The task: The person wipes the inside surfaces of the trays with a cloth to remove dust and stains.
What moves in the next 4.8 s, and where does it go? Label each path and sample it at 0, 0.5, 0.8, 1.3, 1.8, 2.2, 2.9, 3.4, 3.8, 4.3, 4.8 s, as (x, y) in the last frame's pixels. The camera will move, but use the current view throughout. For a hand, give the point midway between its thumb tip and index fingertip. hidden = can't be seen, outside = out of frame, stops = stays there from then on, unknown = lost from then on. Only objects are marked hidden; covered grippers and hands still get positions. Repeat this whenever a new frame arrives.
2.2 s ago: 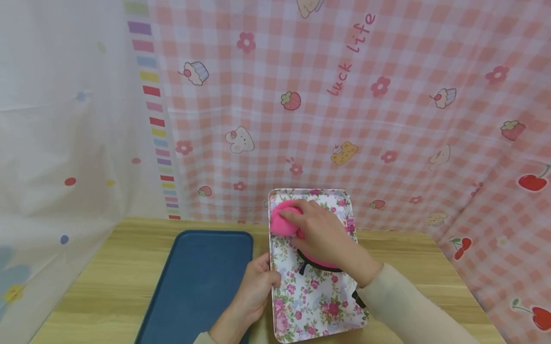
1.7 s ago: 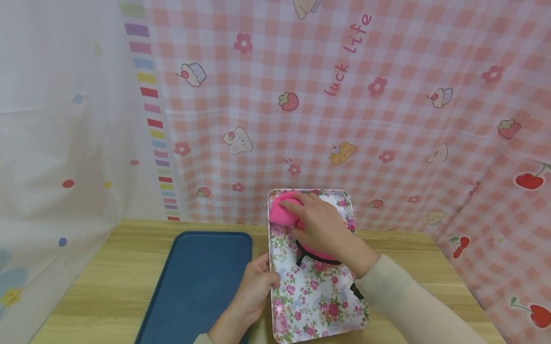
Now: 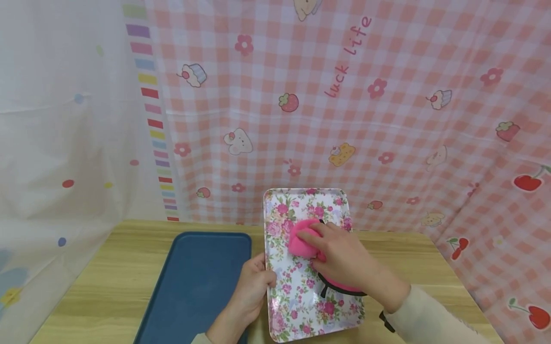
pink cloth with black trim: (315, 252) (316, 265) (317, 276) (319, 298) (315, 315) (314, 309) (326, 271) (323, 243) (327, 226) (337, 221) (342, 236)
right hand: (302, 245) (304, 257) (306, 268) (308, 293) (308, 315) (308, 308) (314, 263) (309, 235) (314, 216) (323, 210) (328, 226)

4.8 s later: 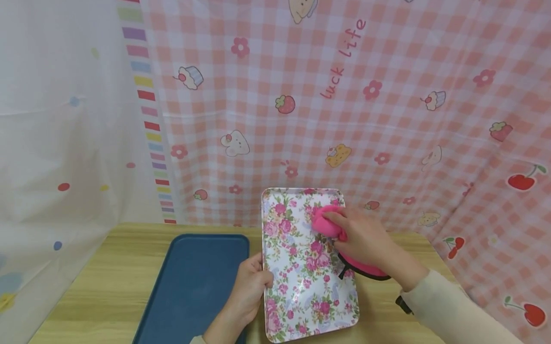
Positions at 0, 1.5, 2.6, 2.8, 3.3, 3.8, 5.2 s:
white floral tray: (307, 263) (301, 259) (300, 257) (298, 257) (297, 258) (301, 266) (304, 282)
pink cloth with black trim: (340, 236) (343, 297) (344, 310) (348, 309) (369, 303) (386, 287) (415, 277)
right hand: (325, 226) (329, 288) (336, 306) (339, 305) (352, 290) (366, 269) (393, 256)

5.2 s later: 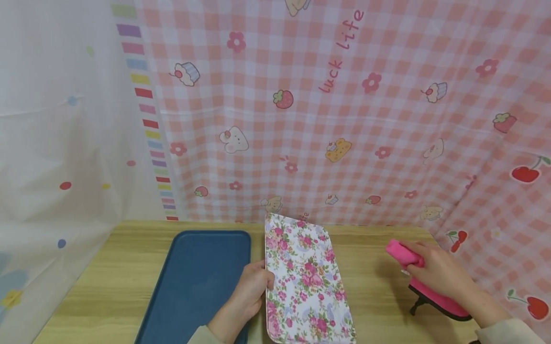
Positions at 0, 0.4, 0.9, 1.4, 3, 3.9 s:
white floral tray: (305, 277) (306, 278) (306, 280) (310, 281) hidden (315, 287)

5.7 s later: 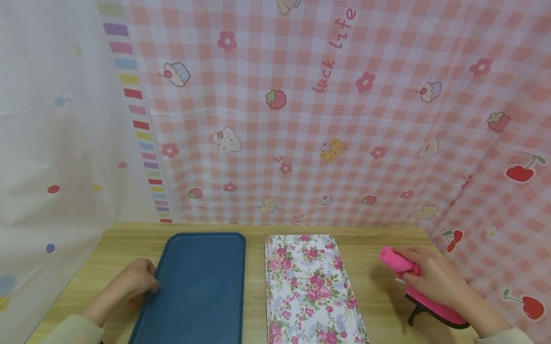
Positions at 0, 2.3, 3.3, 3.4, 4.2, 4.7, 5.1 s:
dark blue tray: hidden (199, 275) (234, 268) (238, 268) (260, 269) (272, 270) (280, 270)
pink cloth with black trim: (412, 278) (410, 268) (400, 254) (397, 252) (369, 241) (358, 234) (346, 229)
right hand: (391, 257) (391, 246) (379, 233) (377, 231) (353, 220) (341, 213) (330, 209)

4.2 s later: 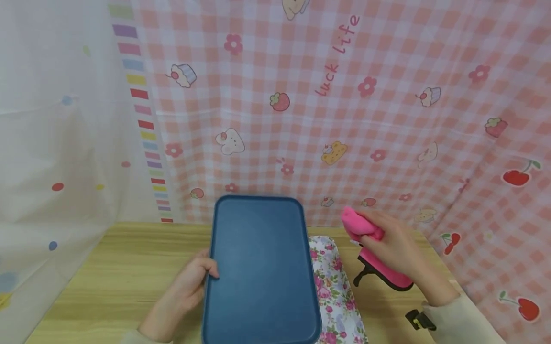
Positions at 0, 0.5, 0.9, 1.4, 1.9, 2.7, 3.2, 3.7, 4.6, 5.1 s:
dark blue tray: (261, 269) (273, 270) (281, 270) (285, 270) (288, 270) stops
pink cloth with black trim: (369, 242) (358, 235) (346, 230) (334, 228) (325, 226) (323, 227) (314, 225) (296, 224) (269, 228) (269, 230)
left hand: (226, 258) (239, 259) (243, 259) (249, 260) (251, 265) (254, 267) stops
right hand: (353, 221) (342, 215) (331, 210) (319, 209) (310, 209) (308, 210) (298, 209) (281, 207) (256, 213) (259, 222)

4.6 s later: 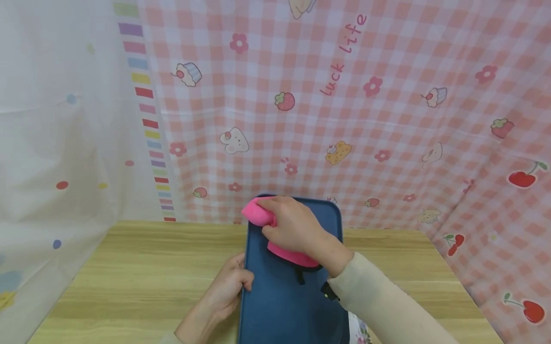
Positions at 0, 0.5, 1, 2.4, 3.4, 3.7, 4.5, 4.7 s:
pink cloth with black trim: (273, 227) (274, 230) (281, 234) (325, 233) (316, 246) (306, 246) (279, 250) (275, 251)
right hand: (260, 212) (264, 222) (271, 228) (309, 217) (302, 226) (294, 228) (268, 234) (263, 236)

